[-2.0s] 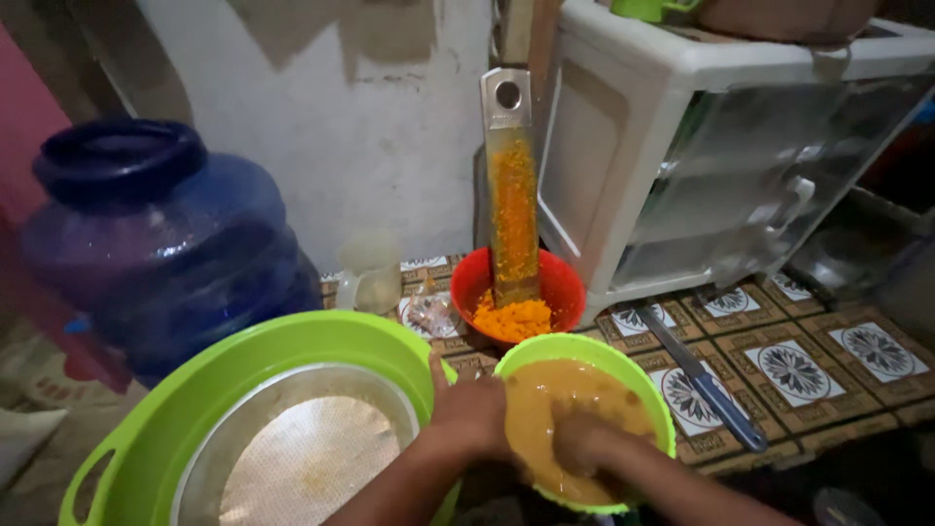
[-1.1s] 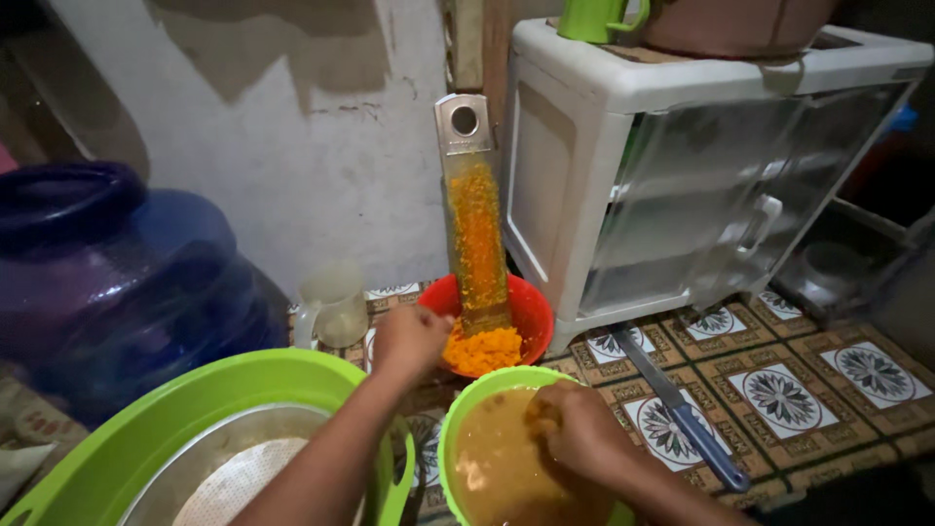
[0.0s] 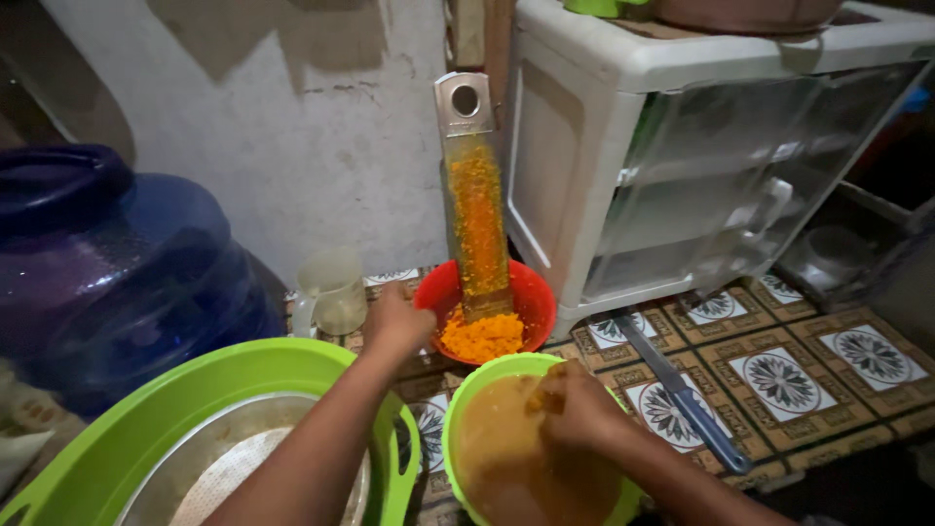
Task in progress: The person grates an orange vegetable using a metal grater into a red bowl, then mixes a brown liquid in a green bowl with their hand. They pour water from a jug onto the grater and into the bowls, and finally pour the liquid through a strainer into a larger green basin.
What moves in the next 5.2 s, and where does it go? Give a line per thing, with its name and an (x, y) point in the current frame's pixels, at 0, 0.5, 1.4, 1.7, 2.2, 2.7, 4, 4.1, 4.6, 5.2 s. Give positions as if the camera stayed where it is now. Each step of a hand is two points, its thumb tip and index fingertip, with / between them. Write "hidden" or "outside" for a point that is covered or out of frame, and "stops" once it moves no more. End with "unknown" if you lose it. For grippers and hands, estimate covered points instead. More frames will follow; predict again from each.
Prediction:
long metal grater: (475, 202) (475, 202) (475, 202) (480, 188) (480, 190) (476, 186) (466, 233) (465, 233) (463, 236) (501, 255)
red plastic bowl: (485, 313) (485, 313) (484, 305) (489, 307) (489, 307) (489, 307) (480, 368) (479, 370) (479, 372) (499, 403)
small green scalloped bowl: (541, 444) (538, 439) (616, 418) (635, 406) (683, 398) stops
left hand: (421, 318)/(404, 300) (435, 331)/(438, 328) (441, 295)/(422, 287) (451, 249)/(434, 237) (453, 189)/(453, 192) (452, 198)/(453, 195) (439, 257)/(443, 250) (440, 256)/(444, 251) (440, 260)/(441, 254) (467, 269)/(471, 263)
right hand: (547, 411)/(536, 401) (600, 399)/(604, 375) (673, 391)/(682, 372) (691, 367)/(693, 346) (665, 328)/(668, 322) (631, 324)/(633, 321) (558, 474)/(520, 422) (559, 456)/(525, 415) (566, 415)/(538, 391) (554, 482)/(548, 460)

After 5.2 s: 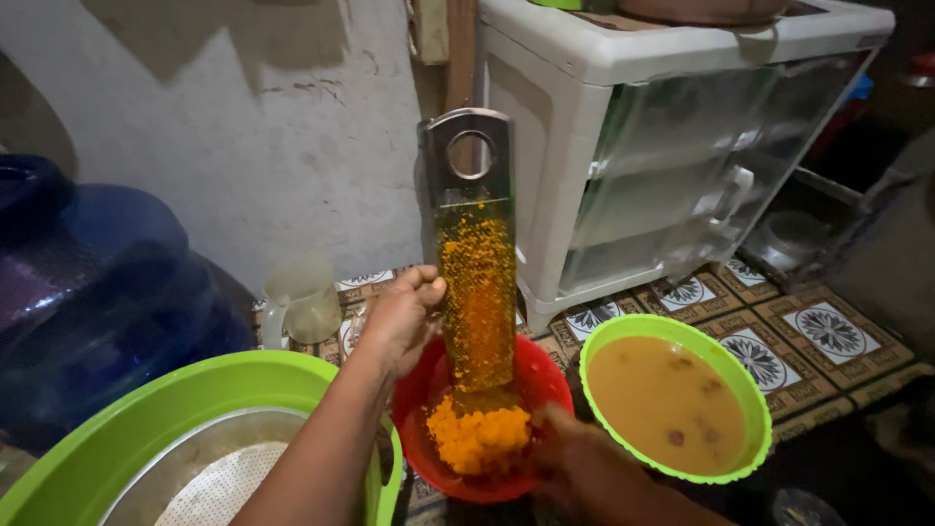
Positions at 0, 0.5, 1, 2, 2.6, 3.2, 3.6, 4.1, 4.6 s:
long metal grater: (476, 266) (585, 300) (633, 358) (597, 390) (577, 390) (631, 372) stops
red plastic bowl: (482, 416) (528, 410) stops
clear plastic measuring jug: (302, 298) (302, 298) (302, 298) (314, 294) (351, 228) outside hidden outside outside
left hand: (443, 279)/(446, 272) (553, 274)/(564, 275) (492, 273)/(505, 266) (322, 321)/(279, 290) (343, 234)/(333, 214) outside outside outside outside
right hand: (542, 490)/(534, 469) (594, 330)/(596, 329) (674, 366)/(667, 359) (620, 416)/(623, 423) (575, 397)/(582, 370) outside outside outside outside

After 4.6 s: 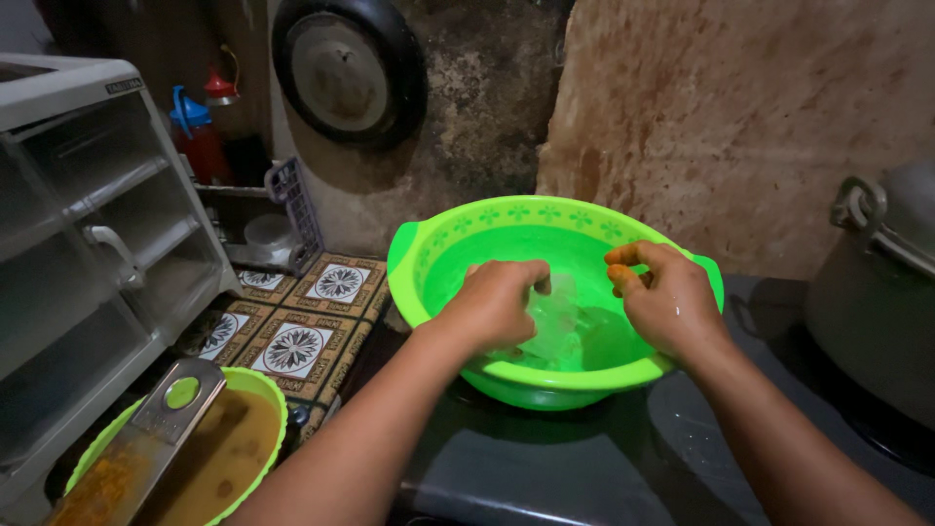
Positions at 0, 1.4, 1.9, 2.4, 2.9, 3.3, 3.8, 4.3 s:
long metal grater: (121, 475) (121, 475) (121, 475) outside outside outside outside outside
clear plastic measuring jug: (544, 319) (376, 235) outside outside hidden outside outside outside
left hand: (522, 325)/(543, 288) (346, 209)/(334, 188) outside outside outside outside outside outside
right hand: (613, 275)/(613, 264) (531, 200)/(524, 180) (252, 355)/(255, 365) (85, 375)/(97, 377) outside outside outside outside

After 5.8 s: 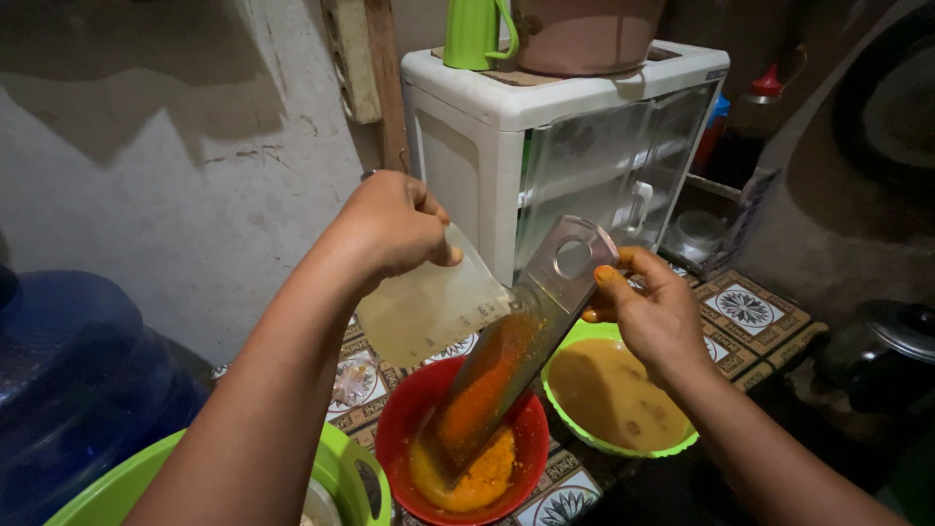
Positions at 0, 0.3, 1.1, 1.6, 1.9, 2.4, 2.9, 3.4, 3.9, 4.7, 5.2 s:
clear plastic measuring jug: (430, 297) (429, 300) (425, 309) (427, 312) (429, 313) (434, 315) (442, 316) (428, 300) (418, 282) (428, 285) (383, 288)
left hand: (454, 257)/(442, 226) (455, 260)/(442, 228) (451, 266)/(442, 250) (453, 270)/(448, 255) (458, 273)/(449, 257) (460, 280)/(456, 264) (460, 283)/(473, 264) (466, 290)/(483, 269) (482, 324)/(500, 289) (414, 291)/(421, 247) (366, 266)/(343, 237)
right hand: (602, 270)/(593, 260) (598, 271)/(590, 263) (596, 270)/(588, 263) (593, 269)/(585, 261) (593, 269)/(584, 264) (592, 269)/(583, 264) (595, 269)/(584, 262) (591, 268)/(583, 262) (591, 269)/(583, 263) (576, 268)/(579, 276) (629, 233)/(619, 235)

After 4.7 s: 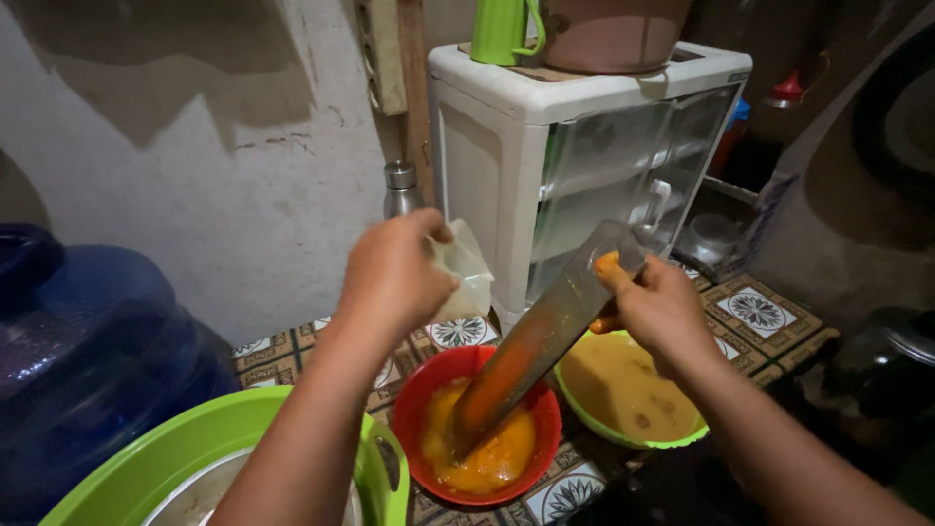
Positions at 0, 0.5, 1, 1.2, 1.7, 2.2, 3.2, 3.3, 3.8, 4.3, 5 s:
long metal grater: (544, 333) (570, 313) (578, 317) (584, 325) (606, 358) (604, 345) (507, 346) (513, 355) (741, 418) hidden hidden
clear plastic measuring jug: (453, 273) (410, 274) (393, 274) (391, 275) (391, 289) (297, 336) outside outside hidden hidden hidden
left hand: (437, 280)/(445, 238) (392, 253)/(370, 225) (377, 255)/(359, 228) (373, 254)/(356, 230) (377, 267)/(358, 250) (249, 333)/(246, 301) (165, 469)/(182, 465) (194, 409)/(247, 398) (454, 346)/(477, 324) outside unknown
right hand: (597, 264)/(598, 272) (652, 230)/(641, 232) (660, 237)/(647, 239) (682, 252)/(667, 255) (742, 318)/(736, 315) (758, 313)/(745, 307) (718, 353)/(691, 346) (730, 359)/(701, 352) outside unknown

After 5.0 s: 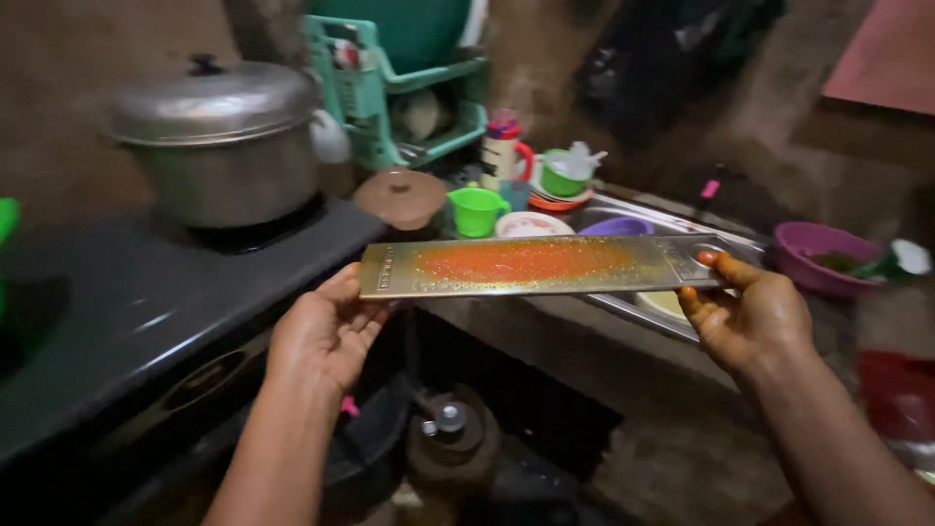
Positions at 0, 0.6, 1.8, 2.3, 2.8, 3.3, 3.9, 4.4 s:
long metal grater: (548, 264) (677, 243) (726, 274) (687, 300) (682, 285) (722, 279) stops
left hand: (353, 278)/(364, 260) (511, 221)/(524, 215) (603, 202)/(605, 212) (605, 206)/(605, 216) (617, 204)/(619, 213) (637, 193)/(607, 182) (572, 198)/(542, 168) (470, 235)/(426, 200)
right hand: (728, 260)/(707, 257) (871, 278)/(845, 271) (804, 303)/(799, 300) (750, 328)/(735, 331) (748, 312)/(736, 313) (717, 222)/(733, 205) (637, 213)/(660, 185) (525, 240)/(534, 199)

